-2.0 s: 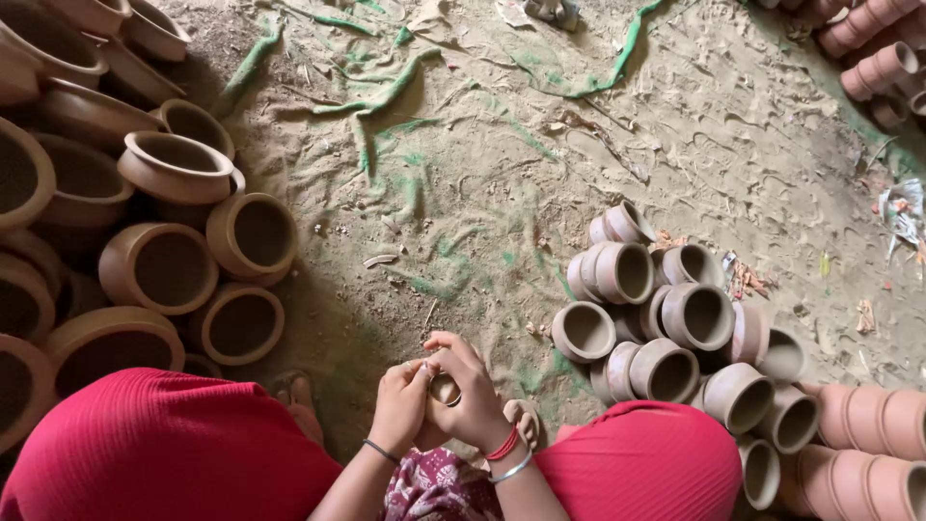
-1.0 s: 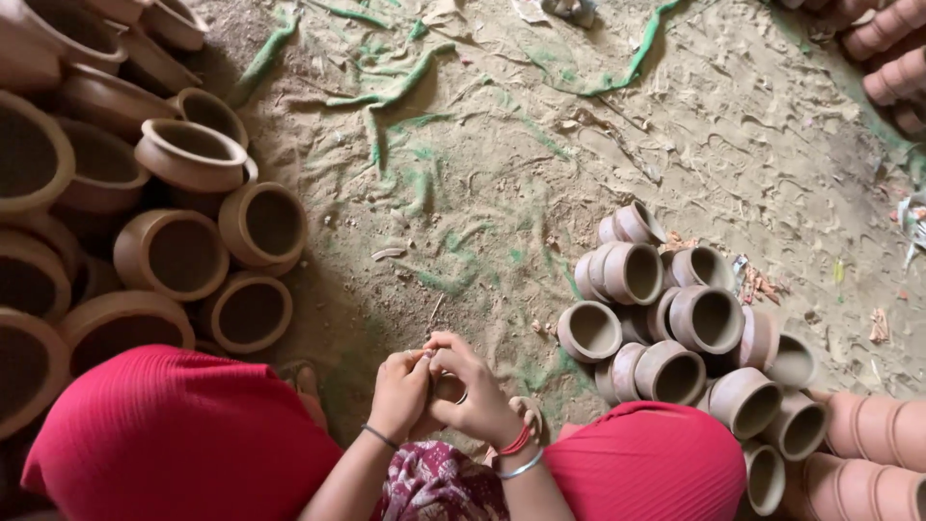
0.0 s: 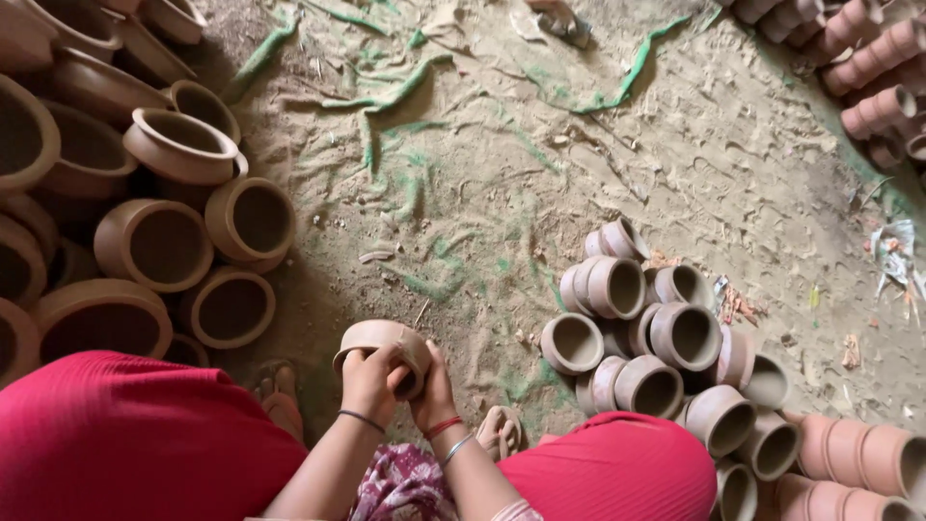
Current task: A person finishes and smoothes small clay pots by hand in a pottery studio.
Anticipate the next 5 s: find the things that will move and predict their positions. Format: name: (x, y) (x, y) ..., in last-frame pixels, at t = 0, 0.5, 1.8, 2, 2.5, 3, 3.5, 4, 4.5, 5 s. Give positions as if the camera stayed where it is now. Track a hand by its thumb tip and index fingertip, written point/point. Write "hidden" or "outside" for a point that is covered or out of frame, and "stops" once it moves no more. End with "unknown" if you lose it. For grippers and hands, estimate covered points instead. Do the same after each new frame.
small clay pot: (382, 357) (366, 346) (365, 358) (373, 361) (376, 355) (374, 366) (382, 356) (379, 348) stops
metal ring scraper: hidden hidden (419, 362) (431, 359) (411, 336) hidden hidden hidden (391, 306) (415, 335)
left hand: (393, 344)/(385, 337) (367, 332)/(369, 334) (394, 364)/(385, 344) (408, 368)/(396, 349) (402, 379)/(401, 364) (385, 370)/(381, 361) (404, 378)/(406, 362) (405, 374)/(403, 346) (404, 366)/(404, 346) (409, 366)/(408, 350)
right hand: (433, 341)/(404, 341) (403, 350)/(401, 337) (413, 355)/(422, 355) (428, 347)/(437, 344) (407, 333)/(409, 321) (352, 334)/(348, 326) (403, 300)/(396, 286) (421, 318)/(417, 308) (391, 305)/(382, 298) (413, 344)/(414, 318)

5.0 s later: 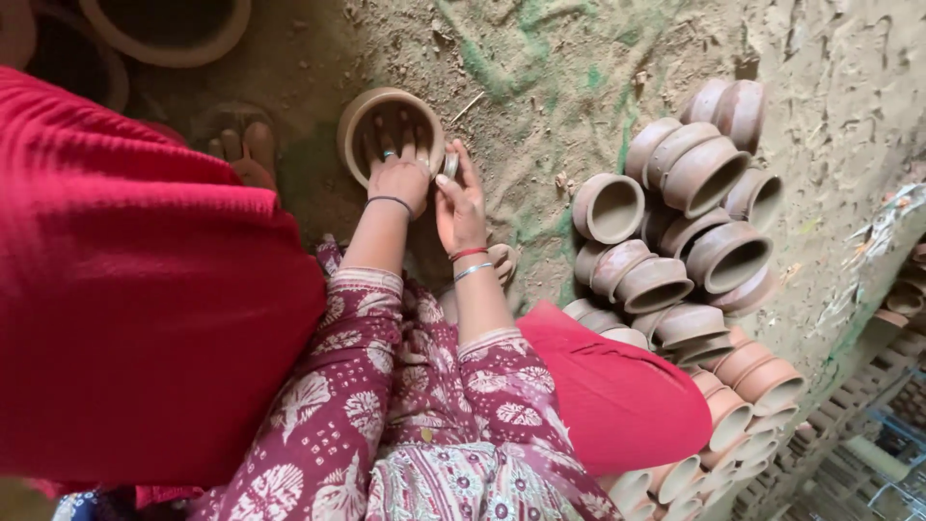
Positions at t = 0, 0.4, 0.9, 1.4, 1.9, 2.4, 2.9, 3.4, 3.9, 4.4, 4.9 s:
small clay pot: (391, 140) (395, 141) (398, 131) (398, 138) (375, 130) (425, 113) (437, 133) (449, 143) (451, 146) (460, 138) (458, 139)
metal ring scraper: (450, 165) (459, 122) (454, 113) (455, 125) (457, 138) (484, 153) (485, 167) (491, 187) (484, 188) (497, 183) (502, 180)
left hand: (416, 186)/(421, 161) (414, 183)/(420, 148) (418, 178)/(421, 159) (421, 182)/(426, 147) (426, 100)/(406, 105) (427, 102)/(419, 92) (440, 131)/(444, 129) (455, 153)/(459, 148) (462, 156)/(459, 144) (467, 152)/(471, 146) (458, 141)/(462, 142)
right hand: (444, 178)/(457, 138) (461, 122)/(459, 89) (455, 115)/(455, 88) (464, 140)/(459, 128) (490, 120)/(472, 96) (508, 146)/(490, 124) (477, 155)/(483, 147) (480, 177)/(488, 173) (468, 181)/(480, 177) (483, 169)/(492, 175) (488, 174)/(493, 171)

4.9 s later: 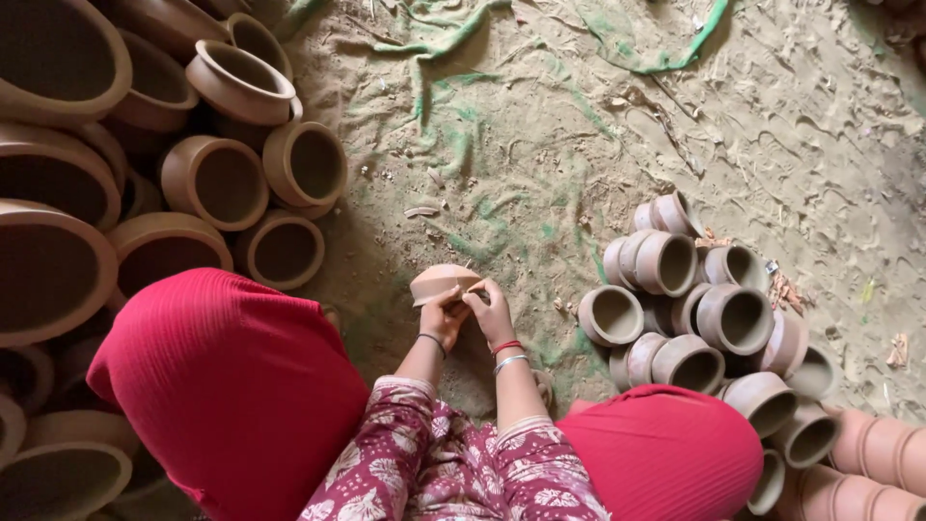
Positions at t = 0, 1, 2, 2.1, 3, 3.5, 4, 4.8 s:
small clay pot: (446, 287) (446, 285) (443, 278) (442, 277) (418, 278) (425, 296) (431, 298) (451, 310)
metal ring scraper: (479, 297) (473, 296) (475, 292) (475, 290) (471, 296) (469, 298) (466, 308) (475, 317)
left hand: (452, 292)/(456, 291) (443, 283)/(458, 285) (436, 282)/(446, 278) (437, 282)/(447, 278) (439, 279)/(435, 281) (447, 286)/(437, 284) (446, 296)/(445, 278) (465, 292)/(456, 294)
right hand: (467, 296)/(471, 293) (460, 287)/(472, 287) (462, 291)/(474, 289) (462, 289)/(474, 287) (456, 285)/(463, 288) (456, 289)/(465, 292) (454, 306)/(466, 298) (461, 325)/(472, 308)

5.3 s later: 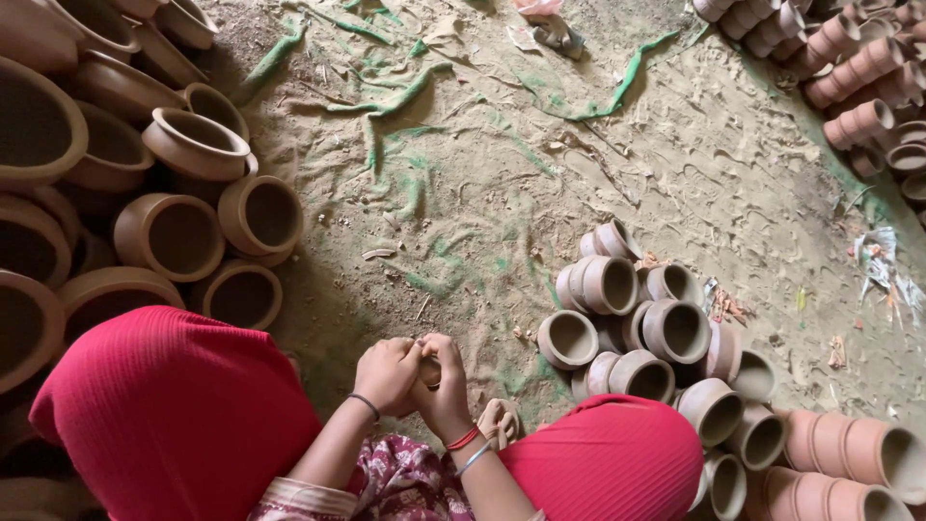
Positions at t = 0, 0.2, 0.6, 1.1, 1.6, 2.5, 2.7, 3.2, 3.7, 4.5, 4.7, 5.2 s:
small clay pot: (414, 370) (408, 363) (417, 369) (386, 315) (440, 314) (438, 289) (433, 295) (421, 299) (386, 308) (419, 318) (444, 314) (437, 319)
metal ring scraper: (430, 372) (439, 366) (439, 367) (465, 347) (469, 344) (478, 337) (471, 337) (460, 348) (474, 342) (467, 329) (468, 333) (472, 343)
left hand: (417, 345)/(415, 351) (421, 346)/(417, 358) (424, 344)/(420, 353) (410, 321)/(402, 333) (433, 325)/(441, 312) (420, 323)/(437, 299) (424, 336)/(431, 330) (404, 331)/(418, 311) (429, 332)/(426, 335) (442, 345)/(440, 318) (453, 352)/(462, 318) (464, 331)/(450, 339)
right hand: (406, 368)/(422, 349) (423, 366)/(432, 346) (414, 360)/(431, 351) (478, 332)/(469, 336) (497, 317)/(504, 294) (460, 340)/(476, 319) (452, 337)/(471, 319) (445, 351)/(460, 329) (460, 338)/(469, 322) (475, 323)/(465, 316) (493, 320)/(466, 310) (494, 313)/(478, 299)

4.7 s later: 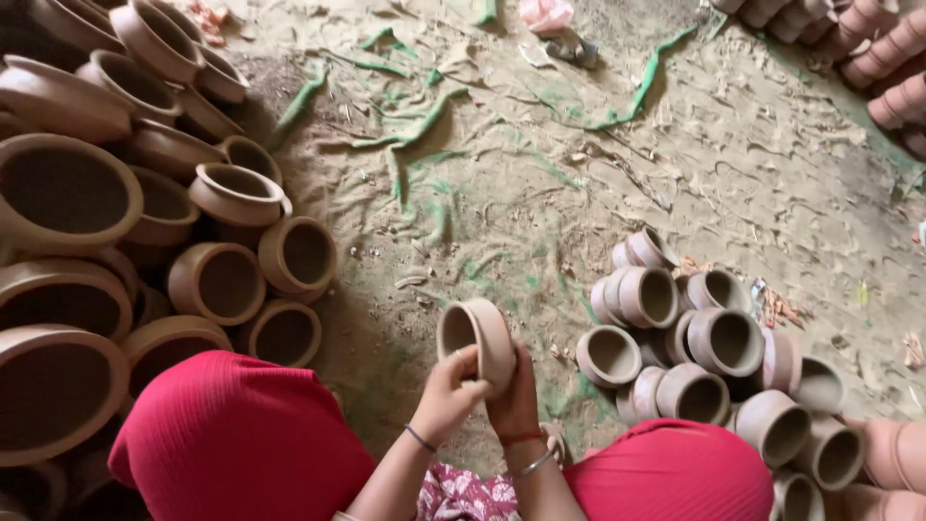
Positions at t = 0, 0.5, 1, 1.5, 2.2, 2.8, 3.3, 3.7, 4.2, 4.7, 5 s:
small clay pot: (476, 346) (469, 352) (462, 365) (467, 374) (458, 382) (426, 356) (431, 360) (444, 350) (449, 351) (452, 362) (445, 359)
metal ring scraper: (501, 364) (506, 376) (512, 391) (512, 400) (492, 392) (503, 384) (512, 475) (483, 383) (480, 391) (486, 376) (476, 373)
left hand: (488, 385)/(493, 349) (496, 364)/(484, 373) (489, 390)/(479, 373) (484, 385)/(479, 372) (470, 383)/(472, 380) (444, 355)/(446, 354) (431, 355)/(430, 359) (442, 356)/(448, 361) (445, 365)/(455, 374) (453, 363)/(465, 365) (449, 357)/(458, 361)
right hand: (526, 348)/(498, 339) (525, 342)/(508, 328) (496, 399)/(499, 373) (496, 414)/(497, 390) (472, 396)/(477, 377) (488, 384)/(496, 365) (502, 463)/(555, 416) (460, 385)/(475, 375) (460, 384)/(476, 374) (467, 365)/(480, 364) (460, 367)/(473, 364)

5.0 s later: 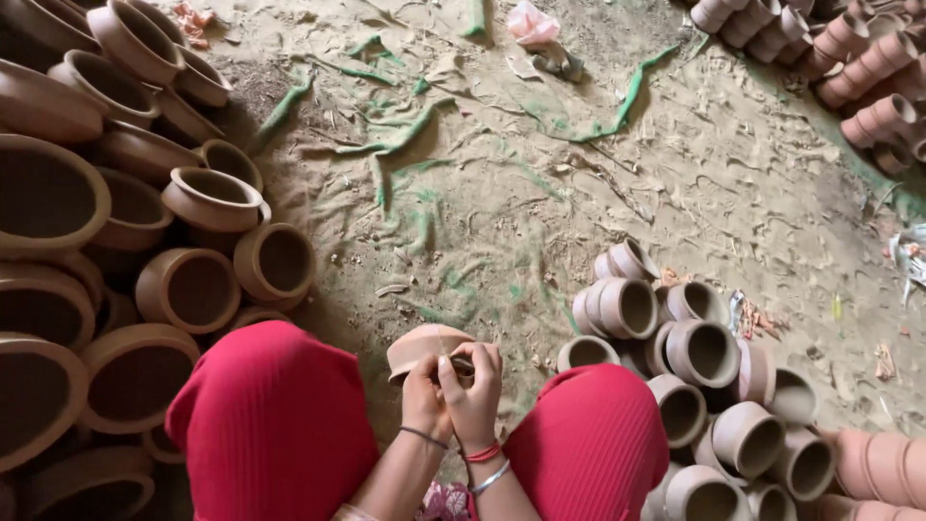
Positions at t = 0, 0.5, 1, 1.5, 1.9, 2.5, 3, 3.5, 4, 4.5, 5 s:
small clay pot: (431, 356) (416, 365) (418, 354) (420, 359) (456, 354) (438, 346) (440, 380) (458, 363) stops
metal ring scraper: (460, 369) (454, 370) (447, 372) (467, 370) (472, 370) (483, 369) (469, 383) (497, 345) (475, 367) (496, 368) (478, 356)
left hand: (436, 354)/(445, 358) (409, 354)/(418, 361) (407, 352)/(422, 353) (432, 356)/(427, 350) (479, 353)/(477, 359) (452, 340)/(444, 352) (453, 368)/(454, 368) (432, 345)/(438, 373) (453, 372)/(447, 369) (459, 383)/(450, 374) (471, 366)/(458, 358)
right hand: (444, 364)/(458, 361) (439, 361)/(444, 366) (432, 371)/(440, 368) (452, 361)/(452, 366) (481, 357)/(460, 343) (459, 383)/(469, 348) (452, 391)/(454, 373) (493, 339)/(492, 328) (460, 376)/(465, 354) (486, 372)/(487, 350) (458, 353)/(470, 340)

